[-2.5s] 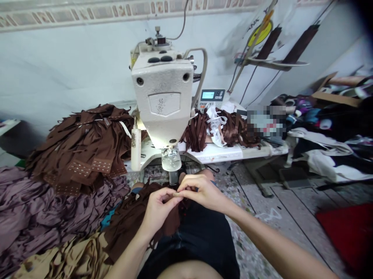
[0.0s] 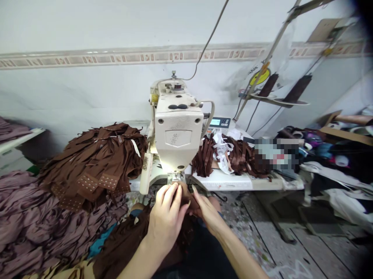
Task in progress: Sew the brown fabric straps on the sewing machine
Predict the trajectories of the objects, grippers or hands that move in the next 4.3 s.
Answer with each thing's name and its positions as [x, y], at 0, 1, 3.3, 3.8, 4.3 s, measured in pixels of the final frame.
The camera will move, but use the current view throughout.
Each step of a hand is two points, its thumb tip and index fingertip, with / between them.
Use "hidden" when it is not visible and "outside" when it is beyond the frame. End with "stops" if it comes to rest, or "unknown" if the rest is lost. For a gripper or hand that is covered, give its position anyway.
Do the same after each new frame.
brown fabric garment: [184, 217] [167, 243] hidden [183, 212] [183, 212]
left hand: [182, 203]/[184, 188] [166, 213]/[165, 221] unknown
right hand: [193, 189]/[187, 204] [196, 203]/[198, 209] [246, 149]/[247, 148] [246, 144]/[247, 142] [230, 179]/[225, 177]

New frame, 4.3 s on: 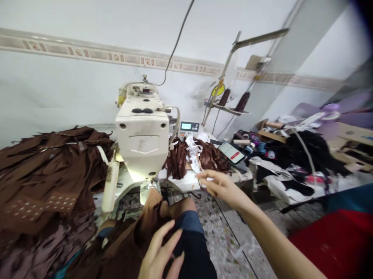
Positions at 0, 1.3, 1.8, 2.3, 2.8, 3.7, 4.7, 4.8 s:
brown fabric garment: [146, 229] [147, 250] [147, 252] [154, 244] [141, 260] [152, 249] [148, 250] [148, 250]
brown fabric strap: hidden [160, 255] [156, 230] [166, 222] [154, 230] [158, 227] [156, 222] [156, 222]
left hand: [174, 253]/[179, 233] [154, 208]/[158, 194] [148, 207]/[152, 197] [155, 210]/[155, 200] [163, 216]/[156, 203] [152, 209]/[157, 196] [156, 206]/[161, 194] [155, 204]/[159, 191]
right hand: [199, 180]/[196, 178] [155, 259]/[162, 266] [151, 232]/[154, 238] [166, 229]/[169, 237] [150, 190]/[154, 195] [162, 203]/[161, 212] [164, 206]/[161, 216] [163, 202]/[161, 212]

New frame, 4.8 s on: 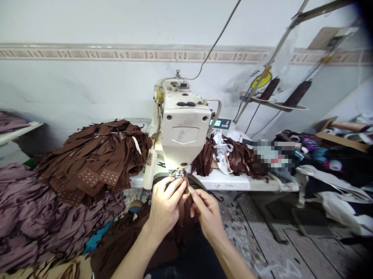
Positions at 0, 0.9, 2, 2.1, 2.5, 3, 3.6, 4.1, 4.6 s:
brown fabric garment: [182, 226] [185, 227] [185, 221] [185, 221] [168, 226] [177, 235] [176, 228] [184, 225] [181, 221]
brown fabric strap: [183, 208] [185, 206] [183, 206] [183, 207] [176, 208] [183, 206] [183, 188] [184, 179] [184, 179]
left hand: [183, 192]/[187, 181] [180, 193]/[184, 183] [176, 195]/[184, 182] [173, 198]/[184, 184] [169, 191]/[168, 192] [178, 214]/[176, 200] [177, 198]/[177, 199] [182, 199]/[184, 185] [172, 202]/[177, 188]
right hand: [191, 191]/[187, 200] [190, 193]/[189, 200] [192, 191]/[192, 201] [194, 191]/[194, 199] [179, 206]/[188, 217] [190, 201]/[190, 197] [186, 172]/[187, 176] [183, 167]/[181, 166] [186, 165]/[185, 168]

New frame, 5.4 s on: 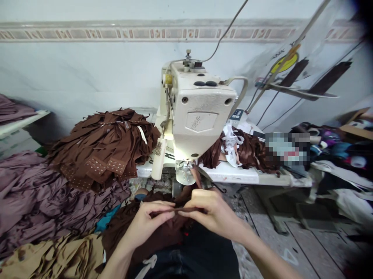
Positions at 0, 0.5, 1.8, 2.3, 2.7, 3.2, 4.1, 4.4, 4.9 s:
brown fabric garment: [175, 221] [184, 207] [196, 211] [197, 206] [190, 198] [184, 205] [186, 205] [186, 205] [188, 208]
brown fabric strap: hidden hidden hidden hidden hidden hidden [207, 245] [214, 226] [202, 220]
left hand: [173, 215]/[177, 213] [174, 181]/[168, 170] [186, 193]/[193, 176] [188, 193]/[195, 177] [180, 214]/[192, 207] [195, 225]/[193, 211] [221, 255]/[215, 221] [204, 243]/[204, 255] [197, 197]/[197, 182]
right hand: [183, 213]/[184, 216] [195, 188]/[196, 196] [199, 196]/[202, 206] [201, 181]/[201, 191] [203, 147]/[202, 145] [199, 132]/[201, 130] [216, 262]/[215, 264] [225, 219]/[225, 215] [202, 235]/[203, 233]

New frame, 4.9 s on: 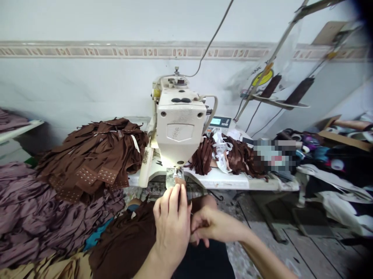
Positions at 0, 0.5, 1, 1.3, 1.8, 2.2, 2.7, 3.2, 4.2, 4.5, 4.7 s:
brown fabric garment: [178, 217] [178, 218] [176, 225] [178, 221] [179, 220] [182, 221] [185, 218] [171, 219] [172, 228] [176, 225] [180, 220]
brown fabric strap: [191, 229] [181, 244] [179, 207] [179, 194] [178, 202] [181, 200] [183, 202] [177, 196] [180, 189] [181, 179] [182, 176]
left hand: [185, 205]/[185, 190] [173, 197]/[178, 189] [184, 204]/[179, 191] [176, 197]/[182, 189] [179, 196]/[186, 186] [180, 196]/[182, 185] [180, 193]/[182, 180] [168, 192]/[165, 192] [176, 197]/[179, 202] [175, 204]/[182, 190] [177, 201]/[184, 185]
right hand: [190, 244]/[193, 243] [175, 257]/[180, 260] [180, 191]/[183, 199] [178, 178]/[183, 181] [189, 193]/[187, 202] [187, 190]/[187, 197] [189, 187]/[188, 195] [182, 201]/[186, 212] [181, 176]/[184, 179] [183, 169]/[181, 169] [181, 166]/[180, 166]

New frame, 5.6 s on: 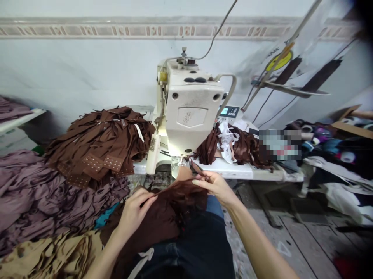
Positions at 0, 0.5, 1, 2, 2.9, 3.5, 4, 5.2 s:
brown fabric garment: [175, 203] [182, 206] [184, 229] [184, 206] [188, 205] [189, 202] [179, 194] [164, 218]
brown fabric strap: [196, 168] [204, 190] hidden hidden hidden hidden hidden hidden
left hand: [154, 197]/[156, 198] [156, 184]/[160, 177] [186, 218]/[191, 215] [182, 188]/[190, 181] [187, 188]/[193, 175] [187, 184]/[191, 170] [152, 204]/[155, 200] [151, 197]/[150, 193]
right hand: [193, 182]/[194, 182] [191, 211]/[204, 219] [190, 199]/[192, 210] [185, 171]/[185, 177] [196, 176]/[189, 172] [193, 175]/[191, 176] [204, 173]/[195, 183] [177, 228]/[188, 226]

